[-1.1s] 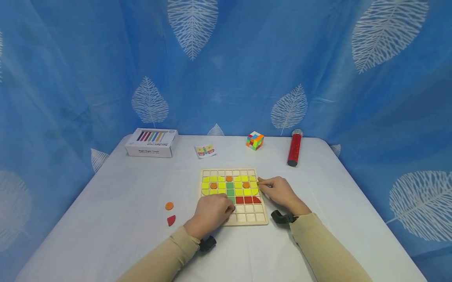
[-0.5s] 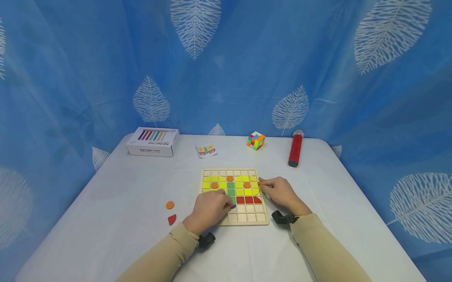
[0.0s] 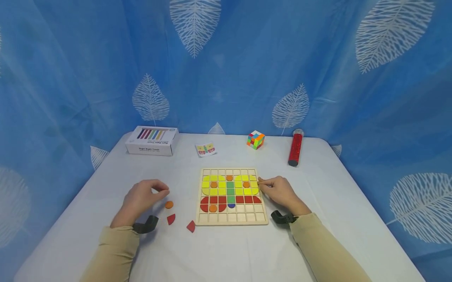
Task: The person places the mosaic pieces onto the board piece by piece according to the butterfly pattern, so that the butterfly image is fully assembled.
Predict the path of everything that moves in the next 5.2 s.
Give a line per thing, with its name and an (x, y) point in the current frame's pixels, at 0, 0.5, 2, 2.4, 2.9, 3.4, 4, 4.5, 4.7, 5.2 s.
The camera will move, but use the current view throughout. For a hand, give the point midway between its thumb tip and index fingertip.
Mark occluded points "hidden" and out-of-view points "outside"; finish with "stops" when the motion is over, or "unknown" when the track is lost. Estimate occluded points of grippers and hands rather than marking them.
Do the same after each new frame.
red quarter-circle mosaic piece: (171, 219) (172, 216) (241, 210) stops
orange round mosaic piece: (169, 204) (169, 204) (169, 204) (169, 204) (169, 204) (168, 204) (197, 205) (244, 205) (249, 207) (250, 209)
left hand: (171, 196) (174, 221) (242, 212) (242, 211) (216, 198) (169, 206) (199, 204) (246, 205) (251, 207) (252, 209)

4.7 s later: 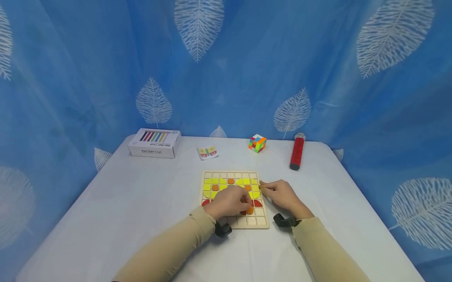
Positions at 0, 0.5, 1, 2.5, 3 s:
red quarter-circle mosaic piece: (192, 229) (192, 229) (192, 229) (196, 214) hidden
left hand: (252, 209) (253, 211) (208, 212) (199, 219) unknown

